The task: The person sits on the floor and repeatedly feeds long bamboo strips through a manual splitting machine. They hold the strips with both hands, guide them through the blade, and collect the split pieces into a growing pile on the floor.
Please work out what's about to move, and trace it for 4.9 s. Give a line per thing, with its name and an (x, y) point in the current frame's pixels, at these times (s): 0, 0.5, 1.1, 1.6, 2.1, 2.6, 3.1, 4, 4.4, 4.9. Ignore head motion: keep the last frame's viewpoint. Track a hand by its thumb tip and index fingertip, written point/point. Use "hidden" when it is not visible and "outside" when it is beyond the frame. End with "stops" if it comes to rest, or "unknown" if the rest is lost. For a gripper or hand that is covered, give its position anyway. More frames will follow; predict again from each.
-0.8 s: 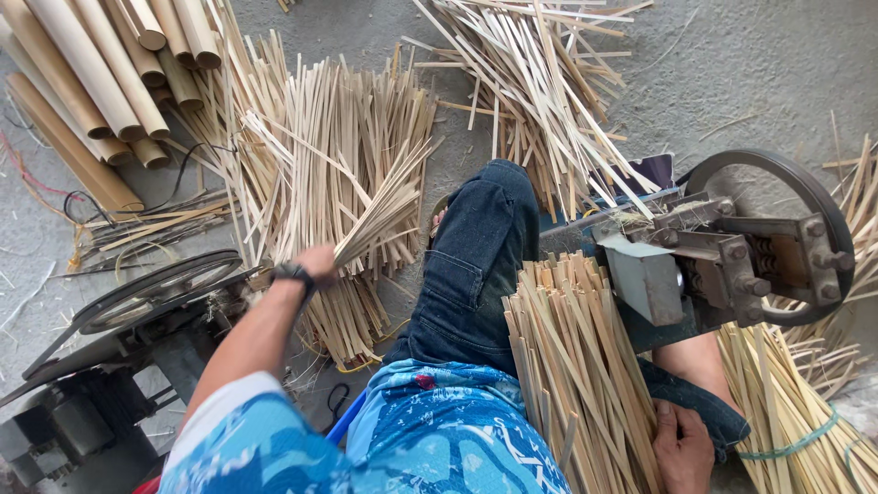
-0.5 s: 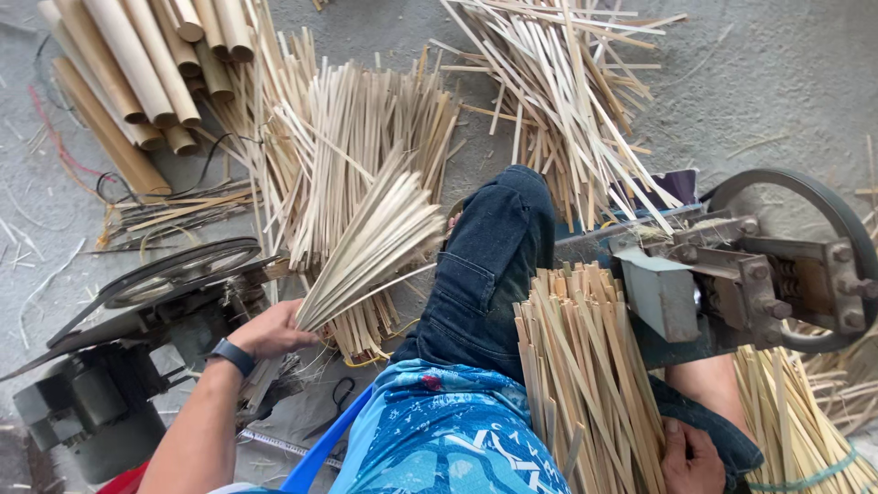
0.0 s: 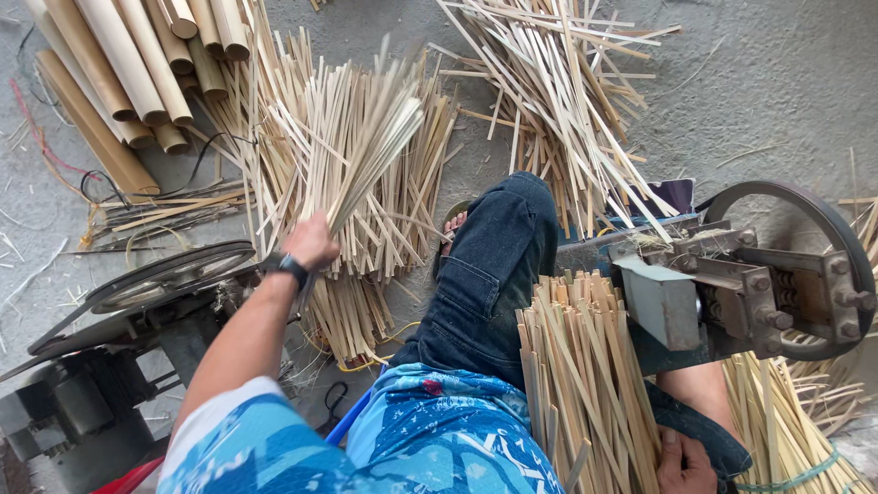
bunch of pale split bamboo strips: (354, 172) (287, 212) (354, 165) hidden hidden hidden hidden hidden hidden hidden
thin bamboo strip: hidden hidden hidden hidden hidden (665, 424) (677, 368) (688, 120) (718, 127) (702, 92)
thin bamboo strip: hidden hidden hidden hidden hidden hidden hidden (677, 385) (681, 113) (680, 165)
left hand: (331, 240)/(325, 229) (277, 308)/(279, 273) (365, 223)/(351, 203) (433, 233)/(454, 208) (388, 266)/(396, 235) (488, 182)/(477, 147) (647, 222)/(643, 197) (676, 175)/(665, 176) (698, 195)/(691, 206) (729, 106)/(719, 132)
right hand: (669, 416)/(663, 413) (671, 402)/(664, 404) (660, 441)/(660, 433) (653, 451)/(651, 444) (653, 460)/(653, 454) outside/(705, 487) (686, 420)/(696, 412) (691, 437)/(698, 432) (637, 446)/(633, 446) (642, 465)/(648, 461)

